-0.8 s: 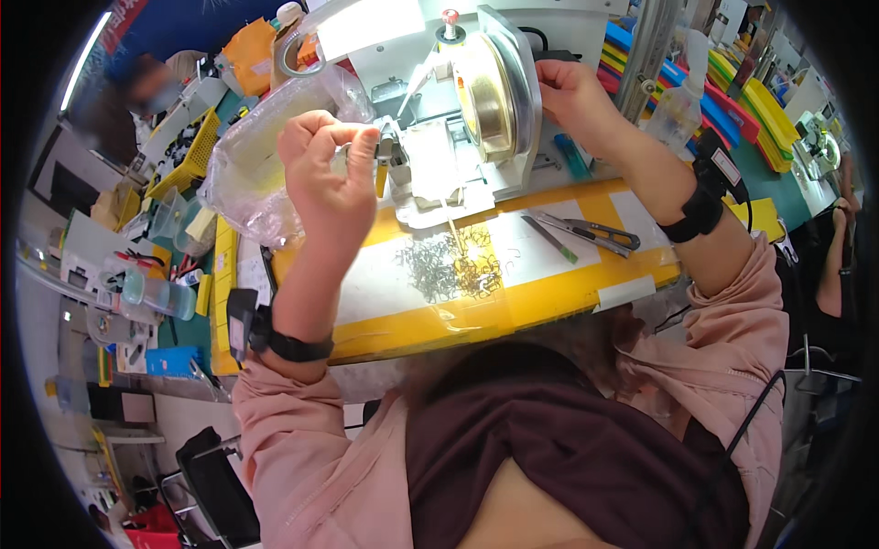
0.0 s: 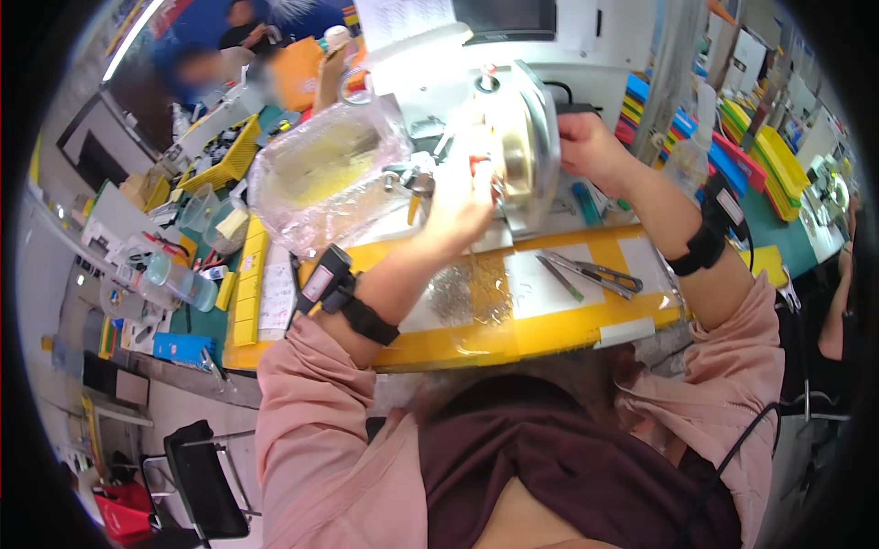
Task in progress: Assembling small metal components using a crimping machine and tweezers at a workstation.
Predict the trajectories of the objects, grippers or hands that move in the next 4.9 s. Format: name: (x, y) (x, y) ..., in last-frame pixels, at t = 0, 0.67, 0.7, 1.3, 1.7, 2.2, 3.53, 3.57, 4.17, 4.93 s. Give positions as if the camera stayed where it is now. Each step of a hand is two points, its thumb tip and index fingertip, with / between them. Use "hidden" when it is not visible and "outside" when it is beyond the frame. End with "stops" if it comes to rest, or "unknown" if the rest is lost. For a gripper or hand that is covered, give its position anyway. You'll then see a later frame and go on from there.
thin brass strip: (479, 265) (479, 265) (479, 265) (479, 265) (479, 265) (479, 265) (479, 265) (479, 265) (479, 265) (448, 209)
left hand: (492, 168)/(490, 154) (473, 185)/(480, 191) (468, 188)/(474, 195) (490, 181)/(483, 136) (487, 178)/(484, 187) (391, 156)/(383, 167) (393, 188)/(392, 195) (394, 186)/(393, 194) (426, 219)/(382, 160) (405, 142)/(414, 144)
right hand: (542, 142)/(531, 147) (543, 148)/(528, 143) (541, 146)/(527, 141) (543, 155)/(533, 155) (552, 153)/(541, 156) (551, 136)/(549, 140) (666, 147)/(668, 158) (666, 148)/(667, 159) (463, 238)/(462, 225) (446, 220)/(448, 212)

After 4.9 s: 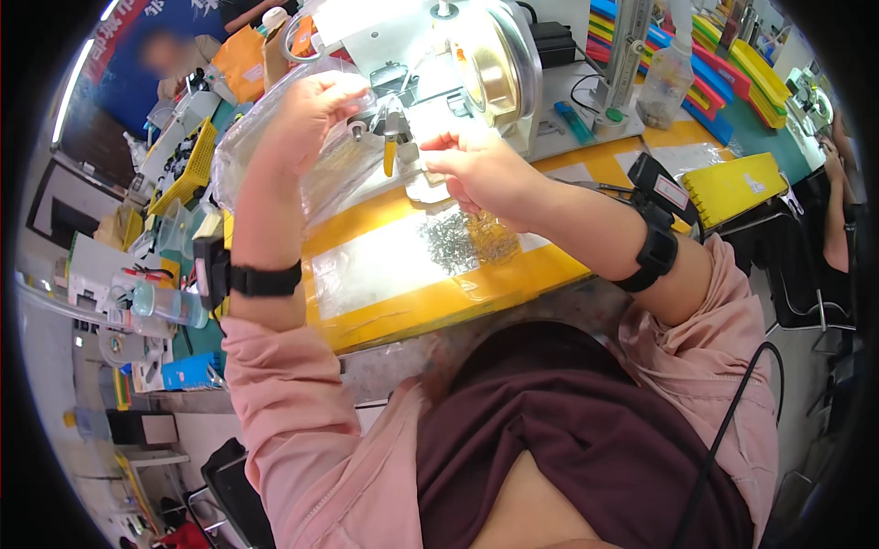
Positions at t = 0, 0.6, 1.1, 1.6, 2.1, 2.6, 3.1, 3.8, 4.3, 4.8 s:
thin brass strip: (423, 148) (411, 83) (441, 168) (437, 174) (455, 180) (408, 81) (418, 136) (432, 180) (426, 126) (421, 85)
left hand: (361, 88)/(371, 90) (372, 73)/(373, 85) (370, 67)/(376, 74) (403, 134)/(407, 132) (346, 59)/(354, 53) (403, 64)/(412, 66) (422, 132)/(422, 146) (409, 209)/(418, 219) (352, 184)/(347, 171) (413, 82)/(413, 90)
right hand: (424, 159)/(424, 152) (398, 93)/(402, 92) (460, 179)/(444, 165) (485, 211)/(448, 184) (467, 188)/(442, 160) (405, 96)/(405, 103) (423, 154)/(416, 162) (433, 130)/(418, 141) (423, 117)/(429, 128) (417, 78)/(422, 79)

